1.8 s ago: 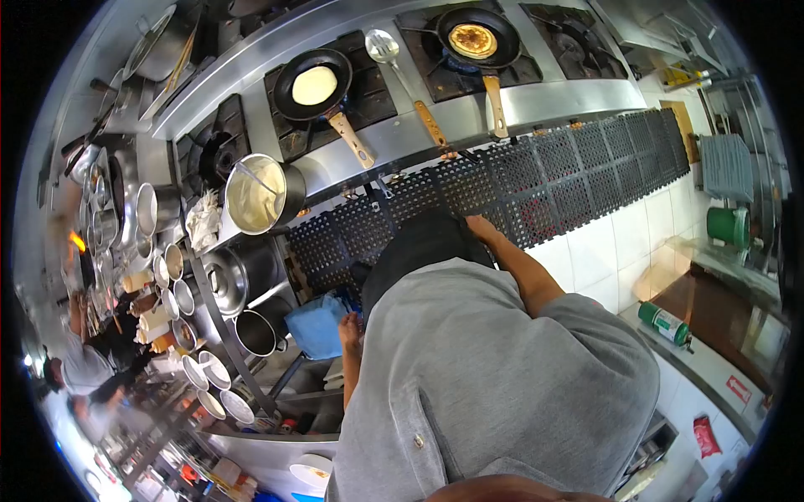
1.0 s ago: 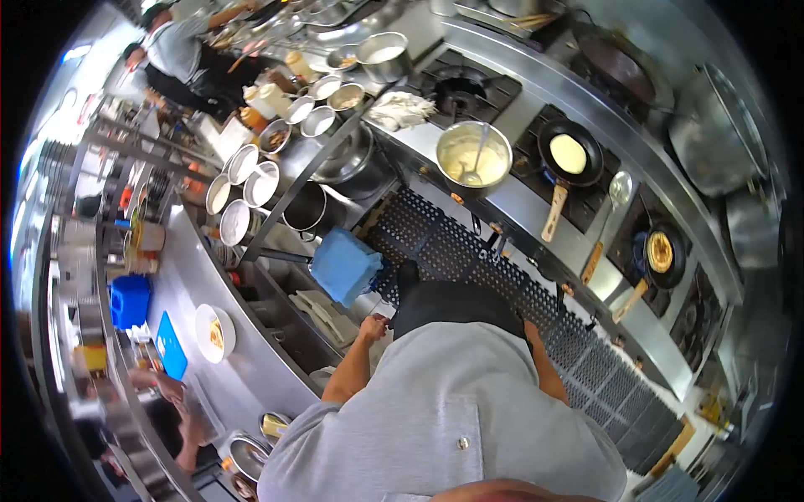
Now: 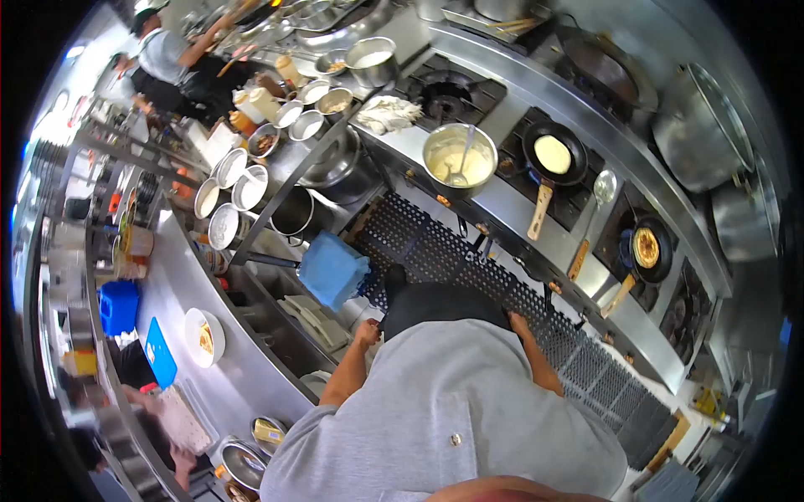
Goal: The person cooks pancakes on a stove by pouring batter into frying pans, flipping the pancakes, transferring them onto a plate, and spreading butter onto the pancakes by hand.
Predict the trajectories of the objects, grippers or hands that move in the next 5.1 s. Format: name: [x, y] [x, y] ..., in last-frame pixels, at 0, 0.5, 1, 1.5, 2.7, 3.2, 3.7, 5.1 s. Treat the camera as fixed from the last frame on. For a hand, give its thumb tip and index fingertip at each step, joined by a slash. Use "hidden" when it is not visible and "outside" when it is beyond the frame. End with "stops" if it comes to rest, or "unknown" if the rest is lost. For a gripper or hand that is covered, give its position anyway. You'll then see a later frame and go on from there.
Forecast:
left hand: [378, 326]/[380, 325] [380, 314]/[377, 319] [384, 338]/[383, 349] [376, 304]/[375, 307] [372, 321]/[373, 313] [380, 318]/[377, 321] [390, 352]/[390, 357] [563, 478]/[564, 474]
right hand: [507, 316]/[505, 316] [513, 313]/[512, 312] [505, 303]/[504, 301] [505, 327]/[505, 328] [499, 325]/[497, 322] [501, 306]/[500, 306] [501, 296]/[501, 296] [493, 454]/[498, 440]

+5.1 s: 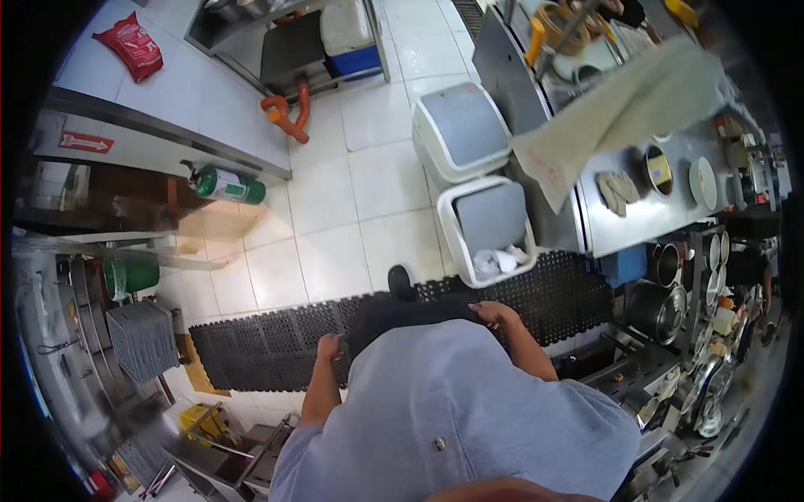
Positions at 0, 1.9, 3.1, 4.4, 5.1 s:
left hand: [340, 335]/[343, 337] outside outside [671, 20]/[669, 20] [685, 36]/[683, 36]
right hand: [469, 306]/[477, 318] outside [635, 22]/[633, 23] [691, 61]/[689, 61] [712, 68]/[711, 69]

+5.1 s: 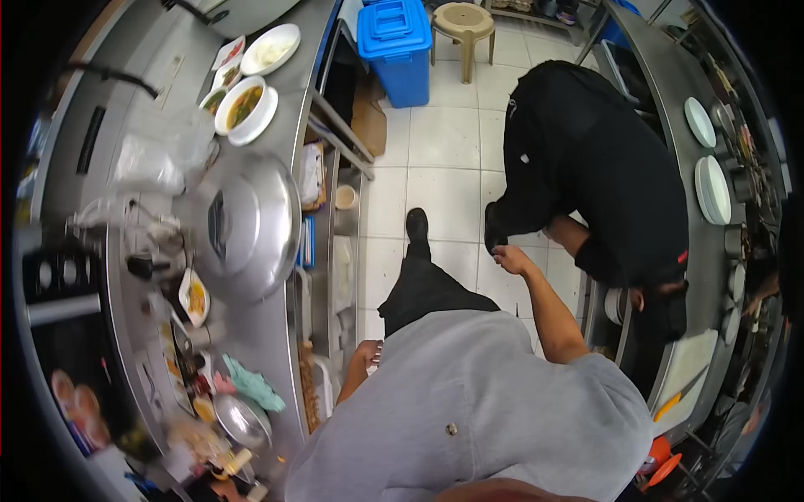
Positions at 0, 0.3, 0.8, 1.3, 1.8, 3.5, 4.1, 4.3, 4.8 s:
large white plate: hidden hidden hidden hidden hidden [468, 115] [395, 263] [390, 307] [416, 415]
left hand: [378, 339]/[382, 342] [362, 172]/[366, 178] [420, 62]/[417, 65] [451, 83]/[449, 82] [478, 89]/[475, 85] [473, 47]/[473, 48] [422, 247]/[428, 252] [433, 298]/[437, 299] [449, 419]/[444, 411]
right hand: [495, 259]/[493, 252] [456, 179]/[457, 179] [477, 77]/[475, 81] [571, 117]/[568, 119] [620, 175]/[618, 171] [448, 111]/[452, 126] [369, 259]/[364, 272] [365, 302]/[361, 312] [380, 415]/[380, 423]

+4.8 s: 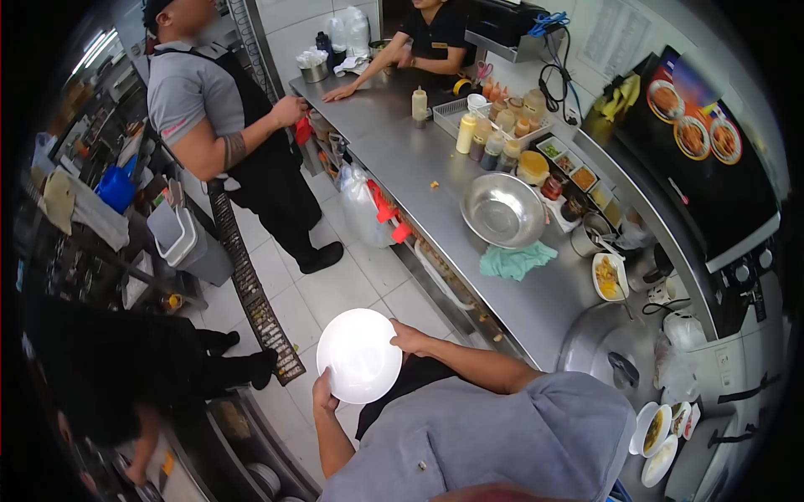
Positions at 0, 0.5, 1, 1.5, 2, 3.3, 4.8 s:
large white plate: [359, 355] [277, 303] [250, 294] [242, 280] [245, 249] [240, 156] [221, 113]
left hand: [328, 367]/[337, 365] [255, 315]/[255, 313] [233, 303]/[241, 301] [227, 287]/[234, 282] [233, 250]/[238, 254] [231, 153]/[232, 152] [211, 113]/[214, 112]
right hand: [392, 342]/[382, 326] [340, 261]/[337, 262] [353, 245]/[354, 246] [329, 258]/[329, 257] [326, 212]/[328, 214] [283, 160]/[287, 162] [241, 112]/[242, 114]

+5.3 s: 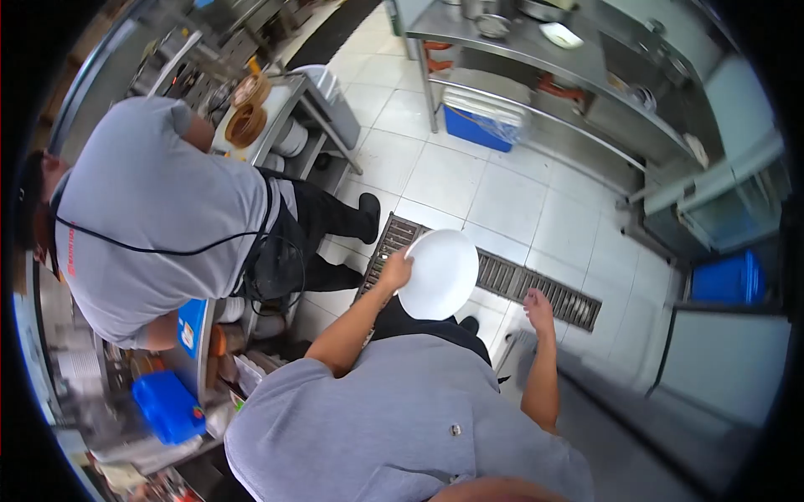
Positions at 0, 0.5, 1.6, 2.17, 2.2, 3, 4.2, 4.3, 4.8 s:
large white plate: [437, 274] [400, 148] [312, 44] [250, 53] [246, 55] [188, 110] [168, 173] stops
left hand: [411, 258]/[411, 249] [375, 139]/[372, 139] [295, 44]/[293, 47] [236, 56]/[239, 58] [233, 58]/[235, 60] [188, 99]/[190, 104] [175, 152]/[176, 154] stops
right hand: [525, 298]/[526, 292] [463, 150]/[460, 150] [369, 10]/[370, 14] [339, 34]/[342, 36] [333, 33]/[336, 35] [194, 99]/[195, 102] [155, 208]/[157, 211] [154, 212]/[156, 215] [153, 220]/[154, 227]

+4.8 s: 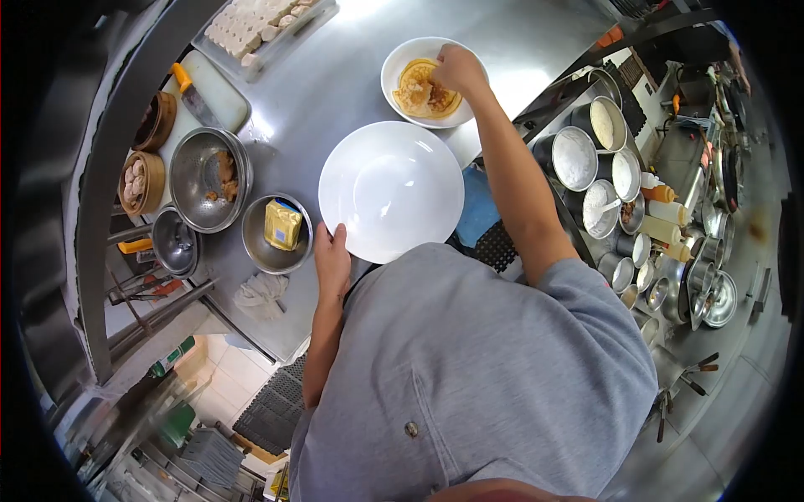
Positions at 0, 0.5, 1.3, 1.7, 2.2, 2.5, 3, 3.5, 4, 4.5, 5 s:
white bowl: [433, 82] [433, 82] [433, 82] [433, 82] [433, 82] [433, 82] [433, 82] [433, 82] [433, 82] [458, 83] [510, 203]
light golden pancake: [426, 88] [423, 74] [379, 190] [379, 190] [379, 190] [381, 190] [362, 181] [366, 183] stops
dark browned pancake: hidden [425, 100] [425, 100] [429, 98] [448, 83] [422, 182] [415, 171] [421, 171] stops
left hand: [342, 226]/[344, 223] [342, 224]/[342, 219] [340, 227]/[339, 217] [341, 227]/[340, 216] [351, 255]/[334, 241] [398, 212]/[385, 181] [377, 200]/[360, 168] [375, 210]/[357, 174] [405, 268]/[394, 243] [391, 257]/[378, 241] [391, 232]/[383, 216]
right hand: [439, 70]/[443, 60] [438, 75]/[447, 69] [455, 69]/[444, 63] [445, 83]/[442, 74] [476, 65]/[483, 63] [437, 167]/[438, 150] [439, 157]/[437, 140] [440, 174]/[435, 154] [460, 166]/[463, 166] [483, 114]/[476, 120] [531, 233]/[524, 228]

